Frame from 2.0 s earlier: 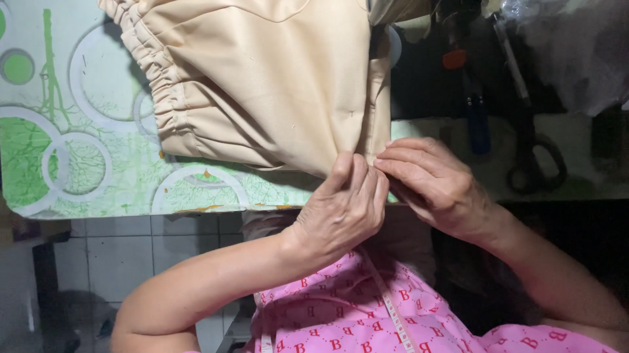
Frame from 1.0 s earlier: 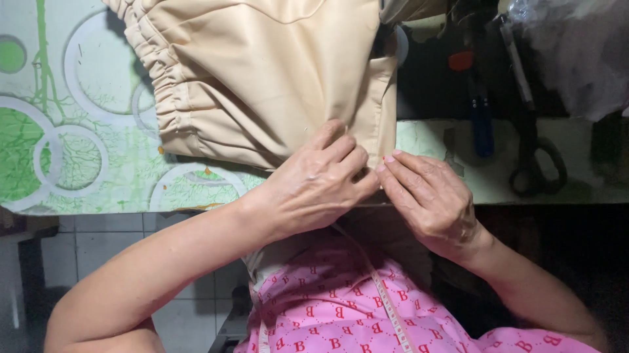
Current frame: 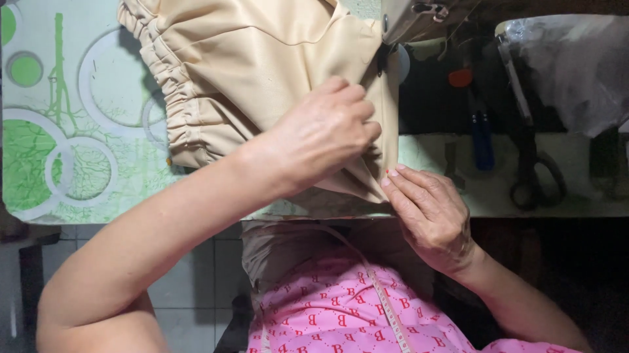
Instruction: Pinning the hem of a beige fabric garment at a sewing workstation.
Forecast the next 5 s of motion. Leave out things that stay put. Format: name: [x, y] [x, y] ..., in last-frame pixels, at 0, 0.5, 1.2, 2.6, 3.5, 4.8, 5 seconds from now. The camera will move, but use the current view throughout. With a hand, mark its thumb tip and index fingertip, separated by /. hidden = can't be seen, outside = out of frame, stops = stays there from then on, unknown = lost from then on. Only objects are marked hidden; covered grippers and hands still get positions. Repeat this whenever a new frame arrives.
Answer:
beige fabric garment with elastic waistband: [273, 90] [272, 92] [266, 84] [260, 78] [261, 45] [253, 31] [249, 72]
left hand: [363, 134]/[356, 135] [356, 163]/[349, 161] [392, 210]/[386, 160] [380, 203]/[380, 155] [373, 160]/[371, 125] [317, 76]/[324, 76] [324, 180]/[321, 158]
right hand: [396, 195]/[383, 184] [397, 195]/[384, 183] [404, 199]/[390, 184] [389, 169]/[381, 145] [383, 130]/[378, 109] [374, 146]/[379, 129] [371, 175]/[365, 156]

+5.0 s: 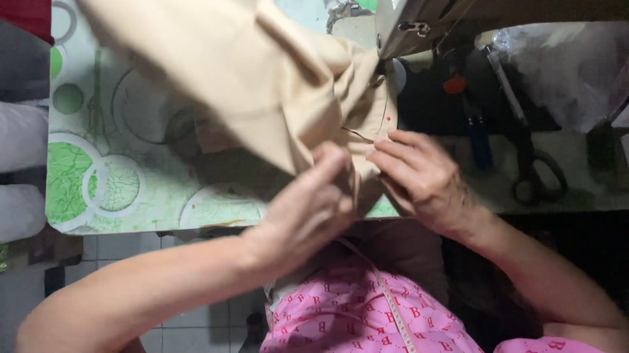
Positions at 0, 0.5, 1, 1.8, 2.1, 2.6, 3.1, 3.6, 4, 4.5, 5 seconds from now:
beige fabric garment with elastic waistband: [265, 83] [243, 108] [253, 108] [253, 103] [250, 107] [249, 106] [247, 104] [247, 87] [246, 72] [243, 62] [282, 85]
left hand: [334, 175]/[331, 157] [374, 150]/[375, 137] [380, 121]/[393, 110] [375, 138]/[366, 129] [378, 153]/[381, 131] [379, 154]/[383, 132] [380, 150]/[381, 130] [376, 132]/[377, 115] [372, 114]/[373, 99] [353, 104]/[362, 96] [290, 60]/[287, 59]
right hand: [378, 172]/[371, 155] [377, 193]/[374, 187] [387, 196]/[378, 190] [394, 196]/[379, 188] [405, 201]/[381, 190] [384, 155]/[387, 132] [384, 154]/[386, 130] [383, 139]/[384, 115] [380, 125]/[380, 97] [382, 124]/[379, 89] [362, 143]/[356, 131]

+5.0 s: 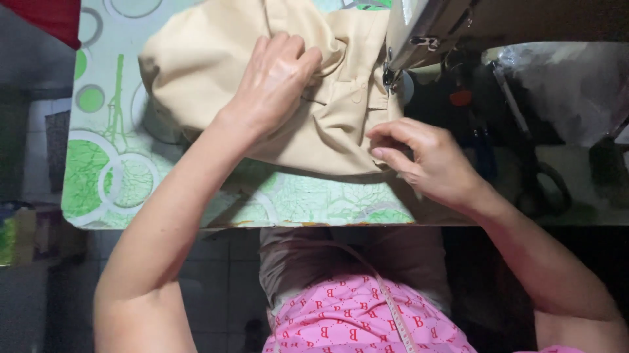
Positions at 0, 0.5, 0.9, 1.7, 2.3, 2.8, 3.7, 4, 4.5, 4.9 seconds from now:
beige fabric garment with elastic waistband: [300, 93] [273, 105] [276, 113] [263, 99] [260, 95] [275, 134] [277, 139] [277, 135] [279, 126] [276, 121]
left hand: [308, 70]/[305, 68] [266, 113]/[254, 115] [284, 148]/[282, 156] [333, 164]/[315, 163] [361, 163]/[313, 161] [384, 143]/[360, 163] [389, 220]/[375, 173] [400, 187]/[380, 164] [403, 164]/[400, 125] [401, 170]/[399, 113]
right hand: [375, 151]/[370, 140] [358, 166]/[349, 149] [372, 211]/[369, 210] [383, 174]/[376, 158] [385, 163]/[378, 153] [397, 198]/[395, 186] [409, 206]/[397, 198] [407, 204]/[398, 200] [410, 207]/[396, 198] [408, 209]/[394, 196]

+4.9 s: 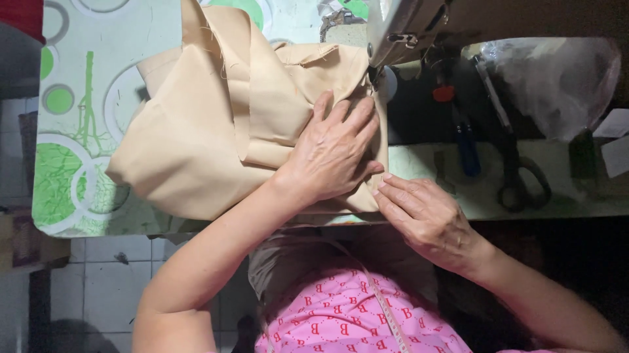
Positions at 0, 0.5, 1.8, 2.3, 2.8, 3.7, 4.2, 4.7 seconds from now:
beige fabric garment with elastic waistband: [251, 123] [246, 119] [245, 117] [245, 114] [245, 110] [247, 102] [247, 100] [246, 82]
left hand: [380, 169]/[376, 112] [381, 167]/[370, 112] [377, 167]/[368, 110] [376, 163]/[368, 107] [378, 157]/[368, 101] [376, 147]/[359, 102] [377, 146]/[359, 99] [383, 127]/[353, 81]
right hand: [386, 210]/[373, 197] [368, 136]/[369, 107] [368, 146]/[368, 105] [367, 143]/[368, 100] [368, 136]/[370, 95] [380, 135]/[376, 104] [376, 160]/[375, 127] [377, 145]/[380, 115]

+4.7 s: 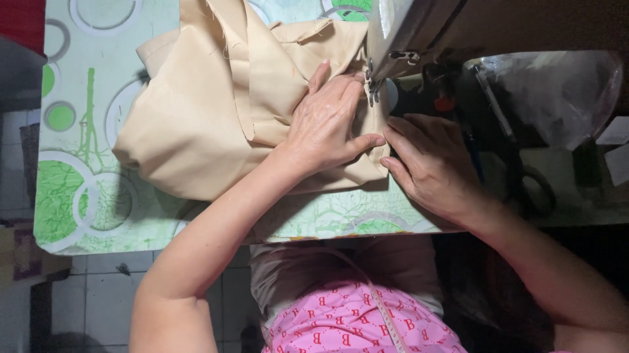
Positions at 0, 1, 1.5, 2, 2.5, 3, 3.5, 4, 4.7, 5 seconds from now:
beige fabric garment with elastic waistband: [251, 98] [265, 131] [253, 148] [225, 96] [256, 149] [263, 150] [258, 151] [259, 139] [264, 128] [262, 116]
left hand: [388, 140]/[358, 94] [321, 73]/[318, 85] [295, 145]/[293, 112] [317, 131]/[323, 135] [394, 214]/[373, 219] [386, 226]/[352, 185] [386, 221]/[371, 167] [392, 209]/[372, 164] [391, 189]/[377, 143] [390, 170]/[374, 131]
right hand: [383, 158]/[386, 128] [384, 162]/[373, 135] [369, 161]/[373, 150] [372, 163]/[367, 149] [383, 205]/[394, 203] [382, 234]/[383, 229] [384, 227]/[382, 225] [389, 227]/[385, 224] [394, 207]/[385, 203] [389, 193]/[381, 185]

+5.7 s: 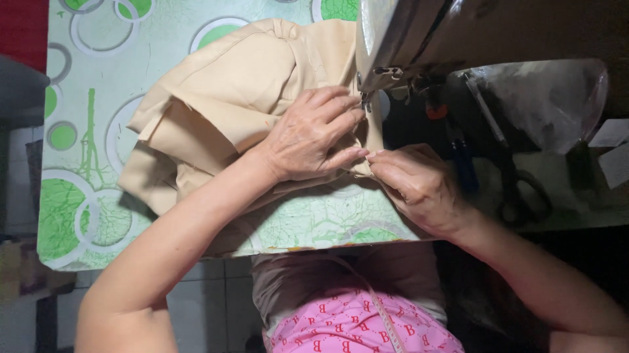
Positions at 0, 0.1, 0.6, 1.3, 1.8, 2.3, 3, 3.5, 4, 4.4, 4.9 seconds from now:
beige fabric garment with elastic waistband: [246, 108] [242, 111] [241, 125] [253, 137] [251, 156] [255, 149] [253, 146] [255, 145] stops
left hand: [367, 151]/[364, 113] [357, 149]/[352, 105] [326, 175]/[328, 165] [309, 237]/[307, 210] [376, 269]/[369, 271] [342, 208]/[345, 200] [355, 200]/[354, 191] [355, 199]/[353, 193] [359, 206]/[360, 182] [357, 200]/[357, 185] [371, 214]/[365, 175]
right hand: [369, 174]/[363, 170] [370, 172]/[363, 170] [355, 160]/[359, 153] [368, 211]/[364, 212] [379, 217]/[380, 210] [379, 213]/[365, 205] [384, 208]/[371, 200] [383, 206]/[374, 201] [383, 207]/[373, 201] stops

